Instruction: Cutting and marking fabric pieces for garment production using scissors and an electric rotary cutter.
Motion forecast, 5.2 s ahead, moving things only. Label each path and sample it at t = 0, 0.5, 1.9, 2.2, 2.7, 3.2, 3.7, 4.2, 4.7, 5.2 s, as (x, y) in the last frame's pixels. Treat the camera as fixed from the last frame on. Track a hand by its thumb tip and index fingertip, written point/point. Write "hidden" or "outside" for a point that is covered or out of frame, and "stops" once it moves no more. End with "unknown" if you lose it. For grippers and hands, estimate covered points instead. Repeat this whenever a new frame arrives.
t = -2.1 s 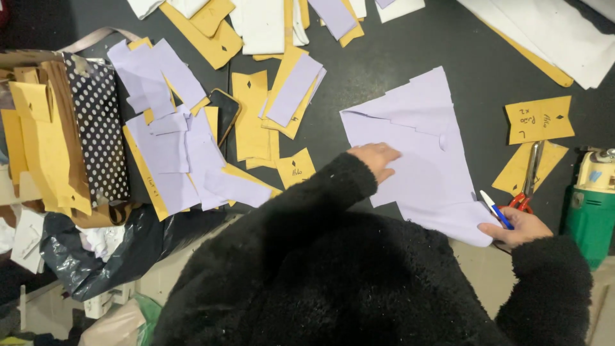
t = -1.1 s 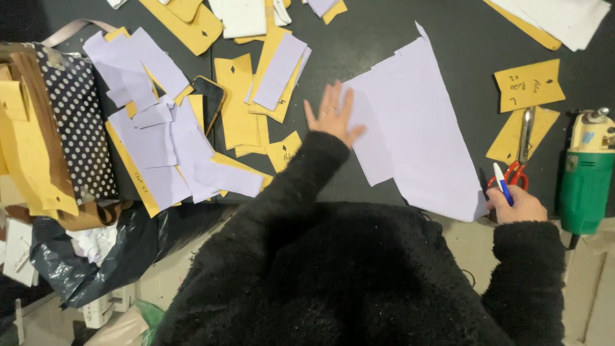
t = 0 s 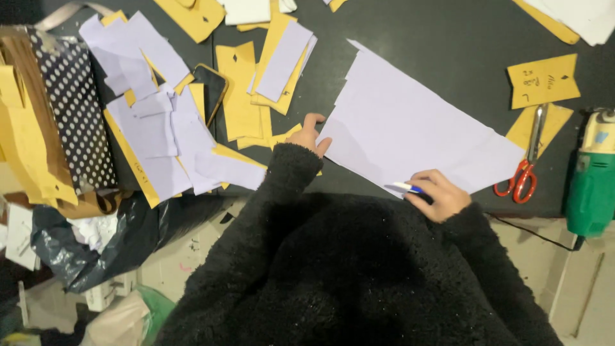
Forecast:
lavender fabric piece: (408, 130) (397, 122) (395, 124) (384, 111) stops
blue and white pen: (411, 188) (438, 165) (414, 141) (431, 124) (412, 126) (329, 132) (416, 122) (424, 126) (446, 115) (366, 97)
rectangular yellow pattern card: (238, 91) (238, 91) (238, 91) (238, 91) (233, 102) (297, 88) (393, 122) (392, 127) (382, 125) (377, 126)
left hand: (329, 141)/(319, 120) (340, 112)/(347, 112) (400, 161)/(408, 120) (286, 116)/(284, 104) (225, 130)/(216, 126) (321, 128)/(319, 121) (378, 154)/(385, 149) (394, 153)/(403, 120) (394, 152)/(407, 126) (395, 156)/(394, 117)
right hand: (410, 194)/(413, 182) (433, 167)/(437, 162) (415, 154)/(429, 154) (436, 136)/(446, 141) (425, 134)/(435, 131) (363, 142)/(364, 129) (419, 143)/(430, 134) (428, 143)/(439, 136) (457, 116)/(459, 113) (389, 106)/(387, 99)

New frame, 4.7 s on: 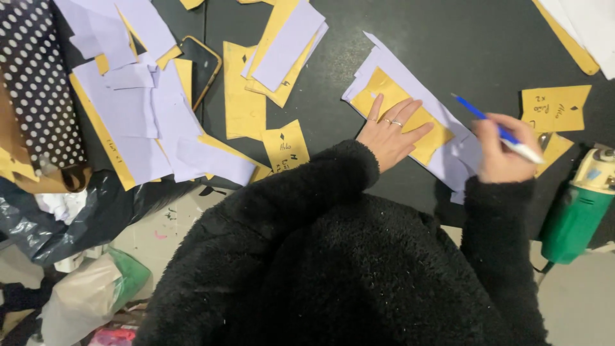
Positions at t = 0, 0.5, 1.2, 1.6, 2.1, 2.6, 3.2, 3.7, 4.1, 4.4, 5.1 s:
lavender fabric piece: (437, 111) (437, 111) (437, 111) (437, 111) (437, 111) (437, 111) (437, 111) (437, 111) (437, 111) (437, 111) (412, 113)
blue and white pen: (497, 129) (421, 97) (490, 163) (503, 157) (502, 153) (466, 104) (444, 61) (512, 125) stops
rectangular yellow pattern card: (402, 115) (395, 116) (403, 119) (398, 112) (399, 111) (408, 115) (398, 114) (307, 15) (280, 46) stops
green electric rotary cutter: (579, 207) (579, 207) (579, 207) (579, 207) (579, 207) (579, 207) (579, 207) (606, 174) (539, 226) (505, 251) (345, 160)
left hand: (411, 148)/(430, 122) (411, 152)/(418, 110) (411, 151)/(422, 115) (423, 148)/(445, 131) (426, 153)/(450, 131) (390, 137)/(408, 118) (389, 135)/(400, 122) (294, 38)/(295, 34) (352, 99)/(355, 93) (365, 105)/(363, 99) (363, 110)/(359, 108)
right hand: (490, 121)/(492, 118) (418, 99)/(416, 90) (486, 160)/(485, 153) (483, 151)/(487, 147) (481, 144)/(484, 144) (444, 100)/(444, 90) (416, 66)/(415, 64) (568, 164)/(587, 159) unknown

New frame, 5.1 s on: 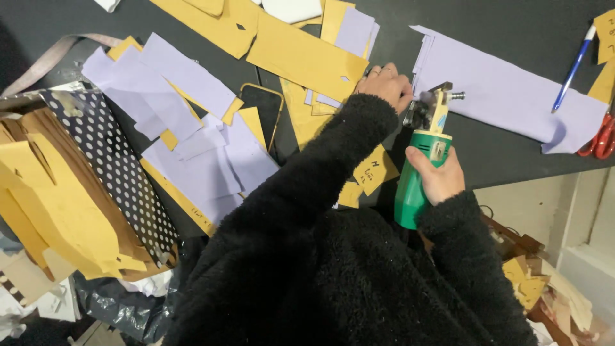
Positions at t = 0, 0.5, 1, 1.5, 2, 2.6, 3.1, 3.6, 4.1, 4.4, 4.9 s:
lavender fabric piece: (500, 88) (495, 86) (499, 85) (523, 90) (502, 97) (504, 92) (505, 81) (472, 77) (446, 118) (435, 129) (430, 129)
green electric rotary cutter: (426, 156) (422, 144) (431, 110) (449, 83) (499, 212) (518, 175) (537, 146) (558, 116) (553, 167) (492, 220) (477, 203)
ragged lavender fabric scrap: hidden hidden hidden (402, 73) (351, 55) stops
left hand: (409, 95)/(404, 94) (403, 101)/(399, 99) (398, 104)/(395, 103) (383, 91)/(380, 89) (443, 132)/(457, 111) (465, 163)/(493, 121) (468, 159)/(496, 117) (468, 158)/(495, 125) (412, 177)/(416, 178) (434, 165)/(423, 106) (436, 172)/(415, 104)
right hand: (411, 151)/(428, 150) (412, 140)/(425, 138) (422, 107)/(429, 104) (433, 98)/(442, 83) (482, 216)/(484, 207) (491, 175)/(498, 170) (507, 148)/(512, 144) (523, 118)/(522, 114) (522, 178)/(527, 154) (485, 239)/(489, 213) (469, 220)/(475, 195)

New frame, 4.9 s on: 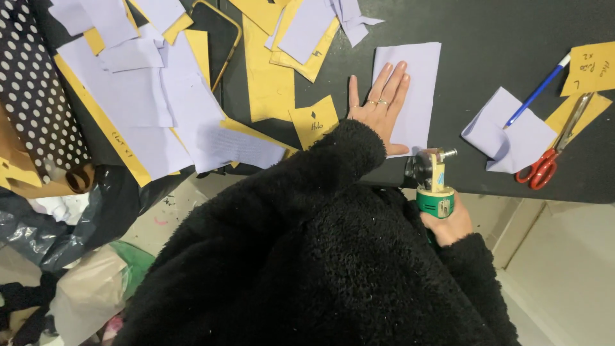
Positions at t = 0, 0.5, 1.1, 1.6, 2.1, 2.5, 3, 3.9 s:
green electric rotary cutter: (435, 195) (437, 187) (440, 185) (440, 174) (441, 164) (442, 161) (438, 186) (438, 166)
right hand: (423, 214)/(436, 192) (424, 207)/(437, 186) (427, 205)/(440, 182) (427, 194)/(438, 172) (427, 183)/(441, 160) (427, 180)/(442, 155) (429, 206)/(441, 183) (425, 184)/(437, 163)

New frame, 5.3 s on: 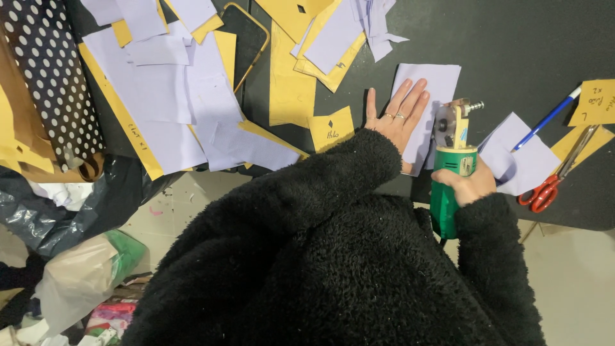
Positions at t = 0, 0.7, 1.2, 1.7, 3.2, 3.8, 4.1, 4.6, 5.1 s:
lavender fabric piece: (427, 113) (425, 116) (424, 117) (420, 120) (416, 122) (414, 122) (415, 124) (406, 117) (402, 127)
green electric rotary cutter: (454, 163) (457, 152) (458, 142) (454, 154) (464, 126) (467, 118) (480, 96) (472, 217) (595, 212)
left hand: (410, 167)/(422, 92) (411, 174)/(422, 93) (411, 173)/(422, 93) (420, 140)/(430, 81) (416, 148)/(431, 77) (416, 146)/(432, 78) (419, 147)/(432, 79) (402, 165)/(417, 112) (374, 159)/(381, 130)
right hand: (437, 177)/(447, 162) (441, 162)/(449, 149) (443, 152)/(451, 138) (439, 166)/(449, 152) (446, 139)/(454, 124) (449, 130)/(459, 115) (452, 105)/(467, 89) (448, 220)/(467, 197) (536, 218)/(582, 222)

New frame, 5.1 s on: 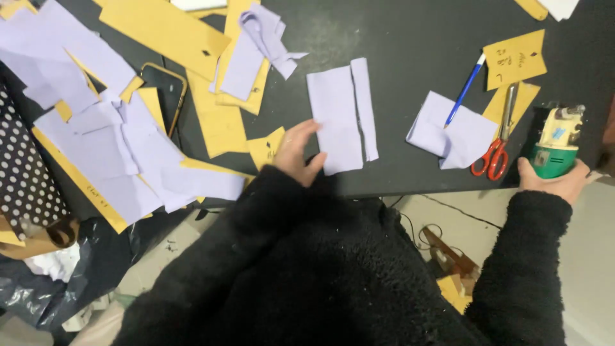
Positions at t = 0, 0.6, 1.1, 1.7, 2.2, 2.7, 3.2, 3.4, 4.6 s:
green electric rotary cutter: (557, 146) (541, 164) (541, 164) (541, 164) hidden hidden hidden hidden hidden
red-handled scissors: (501, 136) (506, 138) (472, 190) (368, 216) (365, 208) (367, 209) (359, 189) (358, 187) (354, 177)
left hand: (324, 156)/(321, 128) (351, 148)/(341, 138) (335, 194)/(317, 188) (339, 168)/(341, 164) (341, 167)/(340, 169) stops
right hand: (524, 170)/(573, 161) (480, 167)/(508, 158) (454, 214)/(458, 209) (377, 245)/(368, 229) (374, 233)/(365, 220) (377, 236)/(369, 226) (361, 215)/(359, 203) (358, 211)/(359, 201) (352, 201)/(353, 191)

